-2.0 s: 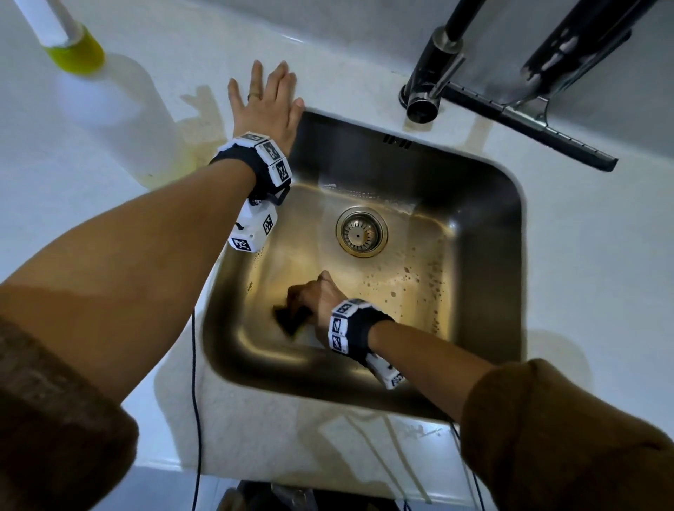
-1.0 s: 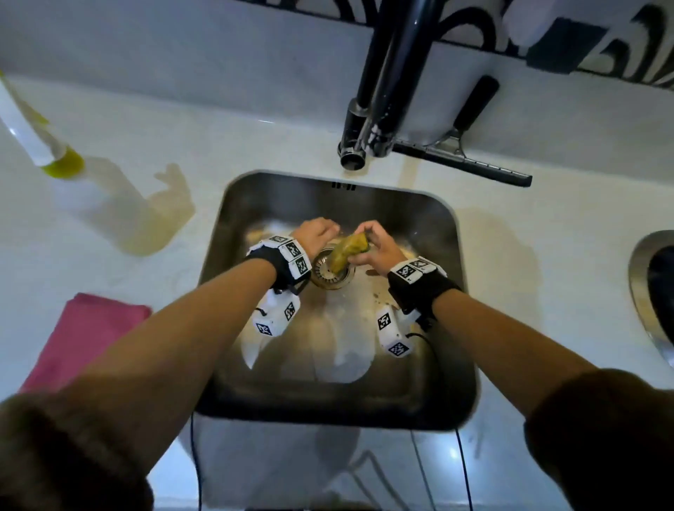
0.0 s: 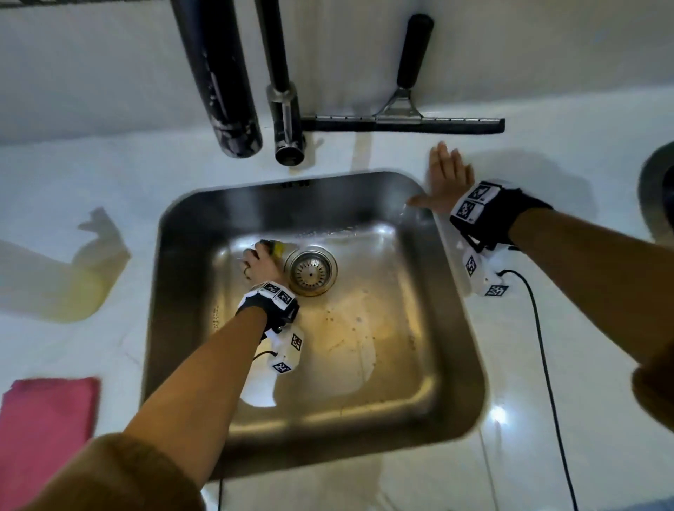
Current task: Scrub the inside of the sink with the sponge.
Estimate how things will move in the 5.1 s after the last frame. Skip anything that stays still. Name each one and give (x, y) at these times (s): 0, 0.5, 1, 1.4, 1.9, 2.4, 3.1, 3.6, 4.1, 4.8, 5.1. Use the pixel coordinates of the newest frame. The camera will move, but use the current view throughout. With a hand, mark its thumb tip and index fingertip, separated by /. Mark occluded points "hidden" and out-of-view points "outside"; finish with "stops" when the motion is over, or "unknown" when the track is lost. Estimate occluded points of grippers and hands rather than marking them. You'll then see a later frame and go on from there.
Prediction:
yellow and green sponge: (271, 251) (311, 278) (304, 259) (327, 265) (288, 249) (345, 237) (326, 239) (361, 284) (375, 375) (371, 249) (414, 296)
left hand: (275, 261)/(260, 250) (302, 290)/(306, 278) (295, 272)/(295, 262) (321, 272)/(321, 272) (277, 256)/(273, 244) (340, 245)/(340, 236) (307, 252)/(313, 239) (351, 292)/(354, 286) (357, 376)/(363, 375) (367, 259)/(363, 252) (404, 306)/(405, 308)
right hand: (388, 189)/(430, 152) (408, 201)/(434, 149) (407, 204)/(434, 150) (406, 204)/(433, 150) (403, 207)/(433, 150) stops

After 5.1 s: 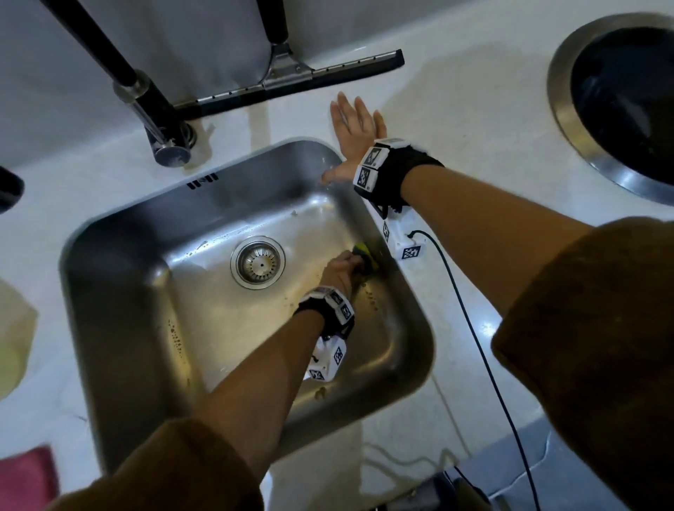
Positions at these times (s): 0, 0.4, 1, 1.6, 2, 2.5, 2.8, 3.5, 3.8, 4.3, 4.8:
yellow and green sponge: (363, 259) (380, 359) (277, 345) (303, 260) (352, 322) (381, 347) (360, 375) (291, 311) (328, 301) (279, 211) (353, 249)
left hand: (356, 272)/(357, 274) (358, 367)/(370, 362) (249, 353)/(278, 343) (305, 270)/(302, 262) (343, 338)/(347, 330) (368, 356)/(376, 350) (344, 370)/(355, 366) (287, 308)/(288, 304) (321, 301)/(322, 297) (278, 217)/(279, 217) (349, 260)/(347, 256)

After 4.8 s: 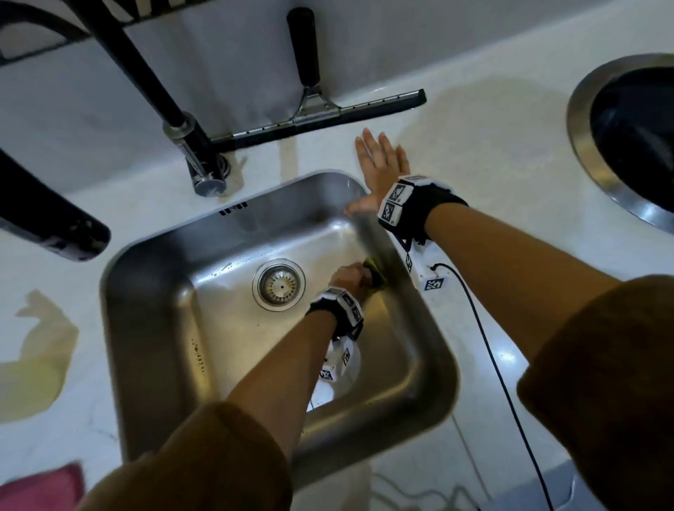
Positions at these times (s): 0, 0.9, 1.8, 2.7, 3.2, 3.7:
yellow and green sponge: (373, 274) (314, 402) (270, 293) (242, 181) (217, 153) (191, 124)
left hand: (368, 285)/(366, 280) (284, 420)/(284, 414) (252, 287)/(252, 292) (166, 293)/(118, 252) (197, 278)/(160, 226) (195, 280)/(157, 225)
right hand: (344, 212)/(359, 140) (341, 201)/(359, 141) (256, 296)/(273, 276) (223, 145)/(216, 166) unknown

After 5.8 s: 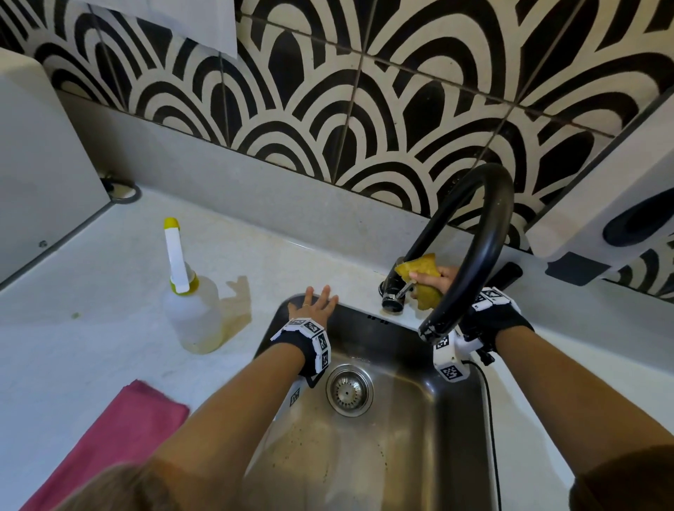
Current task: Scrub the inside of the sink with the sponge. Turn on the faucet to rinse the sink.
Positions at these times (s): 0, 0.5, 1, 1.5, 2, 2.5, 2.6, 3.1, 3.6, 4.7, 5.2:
yellow and green sponge: (420, 278) (437, 272) (428, 283) (420, 299) (420, 319) (370, 355) (344, 357) (165, 391) (123, 329) (132, 335) (132, 335)
left hand: (320, 341)/(334, 297) (319, 340)/(335, 296) (318, 341)/(334, 296) (318, 340)/(335, 296) (316, 339)/(335, 296) (314, 339)/(309, 335) (302, 339)/(294, 355) (159, 405)/(153, 411) (96, 338)/(114, 323) (386, 331)/(386, 297) unknown
right hand: (408, 276)/(418, 280) (429, 273)/(435, 273) (418, 283)/(424, 289) (417, 303)/(420, 294) (407, 322)/(414, 320) (372, 356)/(365, 357) (330, 360)/(341, 348) (188, 386)/(172, 396) (123, 344)/(114, 352) (452, 424)/(475, 395) (460, 443)/(506, 408)

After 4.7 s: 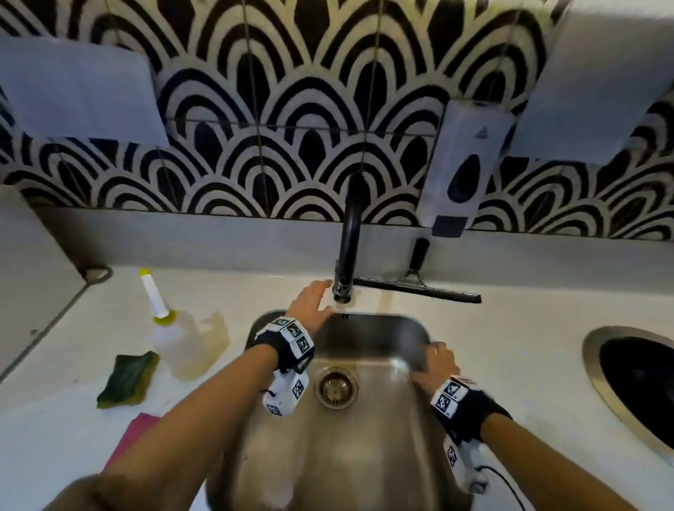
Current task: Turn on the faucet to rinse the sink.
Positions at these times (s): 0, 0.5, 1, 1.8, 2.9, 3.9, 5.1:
right hand: (408, 372)/(423, 346) (421, 387)/(449, 349) (422, 396)/(449, 351) (425, 407)/(449, 352) stops

